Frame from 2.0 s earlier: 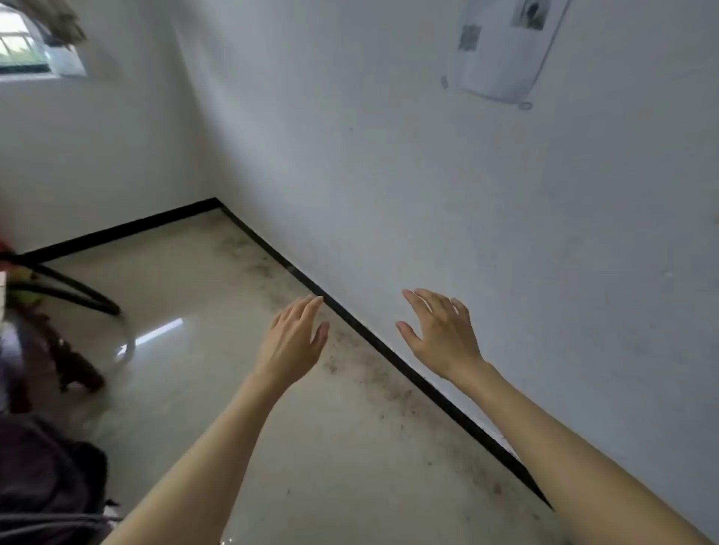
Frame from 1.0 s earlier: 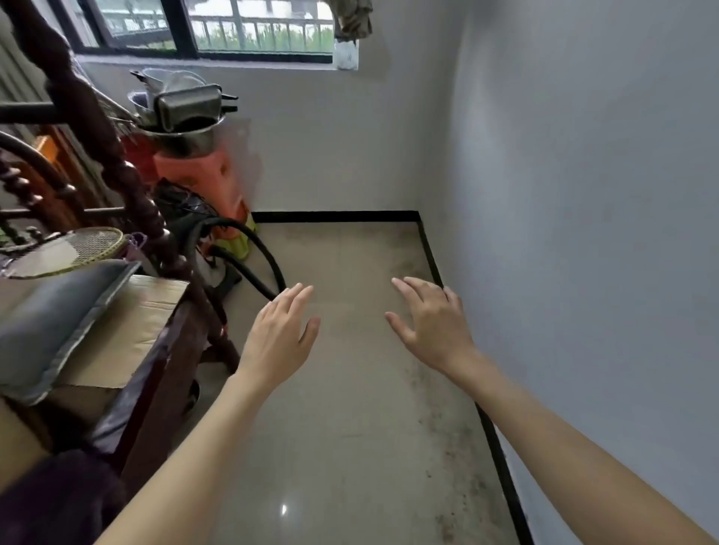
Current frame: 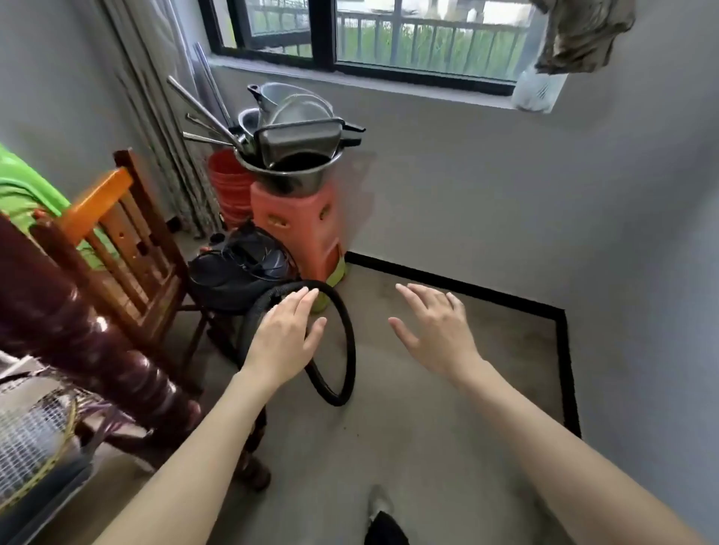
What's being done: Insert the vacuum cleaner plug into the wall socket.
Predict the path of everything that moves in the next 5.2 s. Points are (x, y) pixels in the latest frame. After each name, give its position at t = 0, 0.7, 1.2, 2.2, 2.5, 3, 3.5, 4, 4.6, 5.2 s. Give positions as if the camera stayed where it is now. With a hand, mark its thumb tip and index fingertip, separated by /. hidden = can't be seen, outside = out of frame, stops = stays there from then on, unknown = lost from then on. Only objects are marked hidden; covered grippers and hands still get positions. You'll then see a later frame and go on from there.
grey canister vacuum cleaner: (242, 287) (242, 287) (242, 287) (248, 290) (262, 295) (289, 302) (319, 305) (336, 320) (340, 352) (331, 403)
black power plug with cord: hidden hidden (235, 195) (250, 214) (267, 220) (301, 229) (337, 242) (367, 269) (375, 307) (373, 367)
black vacuum hose with brush nozzle: (335, 303) (335, 303) (335, 303) (291, 349) (304, 353) (331, 364) (343, 381) (351, 400) (342, 441) (332, 505)
left hand: (322, 318)/(313, 287) (256, 235)/(242, 225) (230, 240)/(218, 233) (240, 257)/(230, 248) (257, 266)/(247, 257) (288, 276)/(278, 265) (314, 284)/(311, 271) (326, 302)/(329, 288) (329, 342)/(334, 323) (316, 399)/(323, 376)
right hand: (392, 318)/(401, 283) (293, 224)/(291, 208) (247, 233)/(246, 223) (253, 256)/(256, 258) (270, 264)/(275, 261) (302, 274)/(307, 273) (329, 285)/(332, 289) (343, 308)/(344, 311) (346, 349)/(348, 354) (334, 410)/(336, 420)

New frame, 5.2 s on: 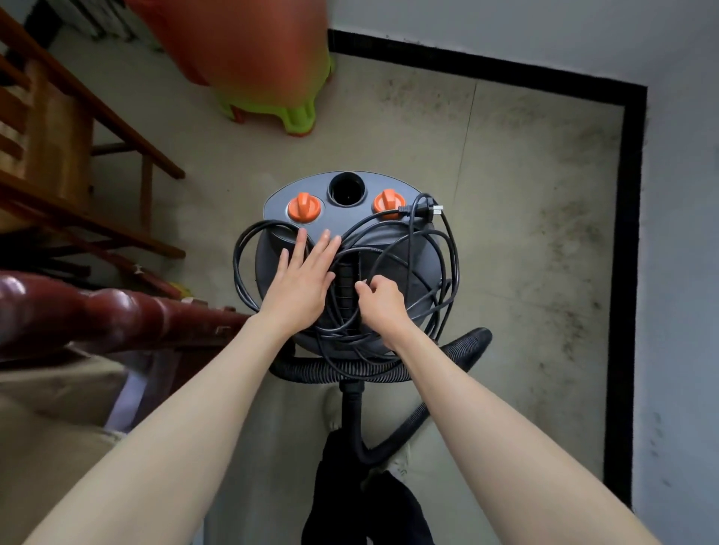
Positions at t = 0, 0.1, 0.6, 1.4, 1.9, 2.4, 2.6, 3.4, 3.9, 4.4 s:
grey canister vacuum cleaner: (348, 264) (350, 280) (350, 349) (335, 432) (328, 460) (334, 451) (329, 462) (319, 437) stops
black power plug with cord: (425, 209) (427, 231) (436, 348) (417, 508) outside outside outside outside outside hidden
black vacuum hose with brush nozzle: (365, 370) (369, 386) (365, 453) (351, 530) outside outside outside (369, 537) stops
left hand: (329, 269)/(333, 232) (330, 290)/(335, 252) (321, 371)/(334, 330) (292, 506)/(305, 467) outside/(272, 497) (284, 534)/(287, 474) outside/(279, 488) outside outside outside
right hand: (360, 281)/(366, 297) (361, 302)/(369, 319) (351, 388)/(354, 412) (326, 511)/(321, 539) outside (315, 504)/(322, 524) (304, 522)/(314, 537) outside outside outside

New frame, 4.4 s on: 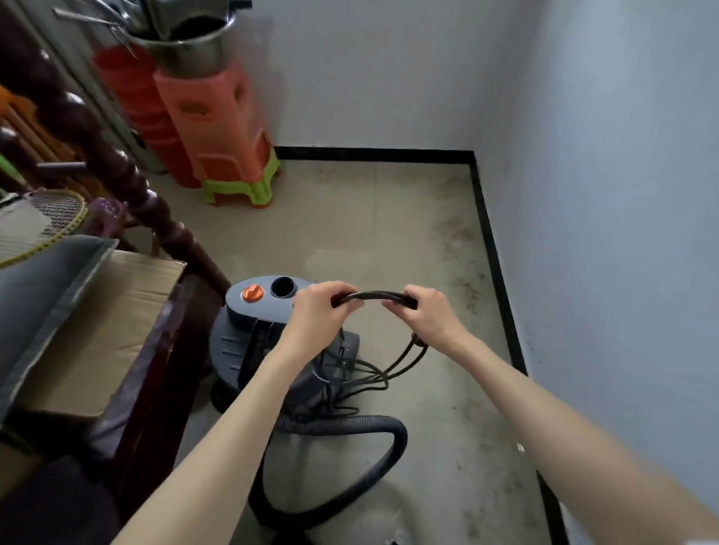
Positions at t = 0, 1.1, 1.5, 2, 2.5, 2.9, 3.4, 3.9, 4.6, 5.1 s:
black power plug with cord: (419, 337) (498, 179) (480, 95) (461, 26) outside outside outside outside (485, 133) (500, 162)
left hand: (358, 299)/(358, 295) (394, 158)/(401, 149) (407, 130)/(411, 119) (400, 40)/(400, 39) outside outside outside outside (480, 131)/(480, 133) (496, 161)/(497, 161)
right hand: (381, 301)/(407, 312) (471, 158)/(465, 167) (463, 88)/(459, 97) (445, 16)/(444, 23) outside outside outside outside (501, 136)/(504, 136) (517, 168)/(520, 151)

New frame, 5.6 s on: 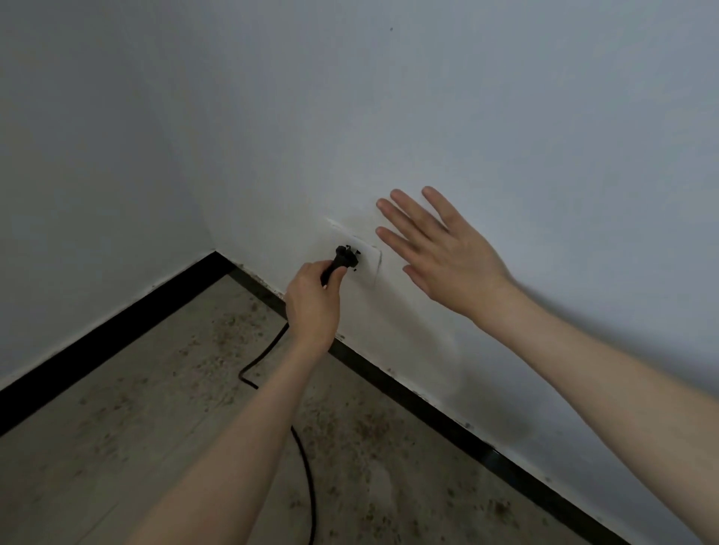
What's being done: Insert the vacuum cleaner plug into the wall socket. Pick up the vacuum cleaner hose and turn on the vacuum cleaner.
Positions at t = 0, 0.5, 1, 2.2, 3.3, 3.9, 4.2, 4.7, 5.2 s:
left hand: (339, 263)/(332, 259) (343, 253)/(340, 260) (349, 270)/(327, 274) unknown

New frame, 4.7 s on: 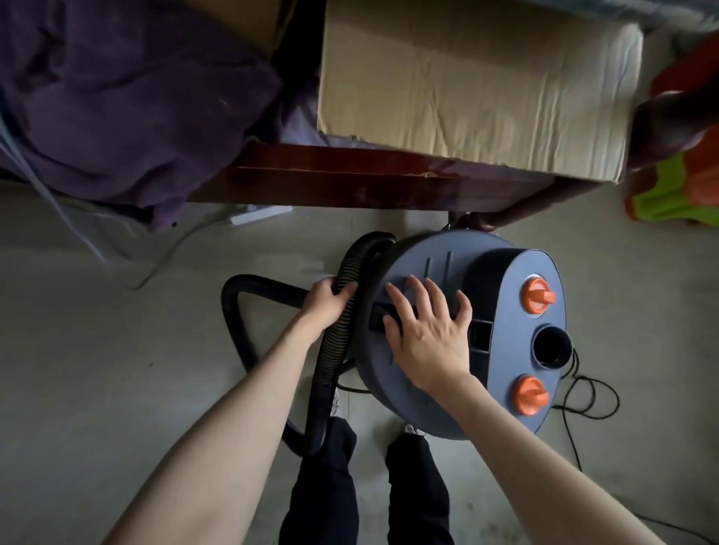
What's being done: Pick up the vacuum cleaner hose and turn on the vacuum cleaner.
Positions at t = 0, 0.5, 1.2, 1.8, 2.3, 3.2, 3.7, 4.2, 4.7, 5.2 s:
black vacuum hose with brush nozzle: (335, 337) (336, 341) (381, 406) outside hidden hidden hidden hidden outside outside
left hand: (353, 280)/(354, 287) (359, 275)/(356, 279) (379, 358)/(379, 327) (503, 355)/(492, 371) outside unknown
right hand: (387, 315)/(392, 285) (388, 314)/(390, 285) (417, 252)/(389, 271) (615, 532)/outside outside unknown

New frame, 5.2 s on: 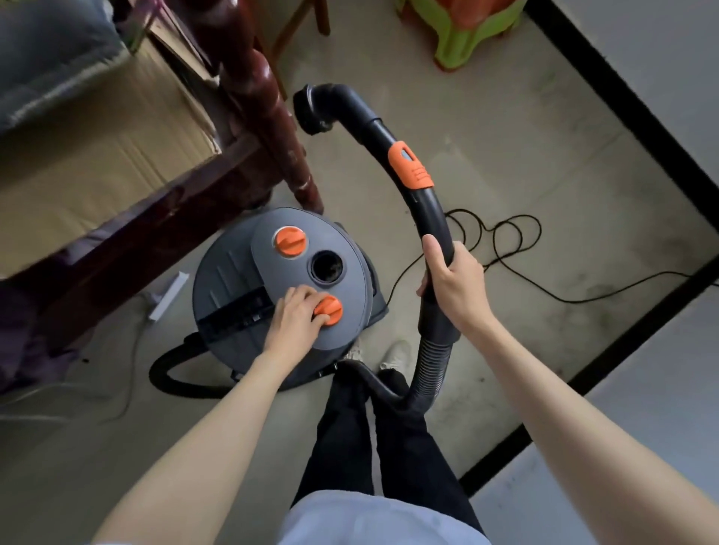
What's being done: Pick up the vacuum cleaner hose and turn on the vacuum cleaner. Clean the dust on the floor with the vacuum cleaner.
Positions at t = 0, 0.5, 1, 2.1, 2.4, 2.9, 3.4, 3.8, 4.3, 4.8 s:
black vacuum hose with brush nozzle: (438, 253) (438, 258) (505, 220) outside outside outside outside outside (570, 53) (527, 106)
left hand: (323, 315)/(322, 295) (307, 322)/(329, 308) (380, 283)/(388, 269) outside outside outside outside outside (556, 18)/(547, 31) (519, 67)/(513, 79)
right hand: (426, 236)/(432, 261) (427, 245)/(434, 272) (489, 207)/(495, 235) unknown

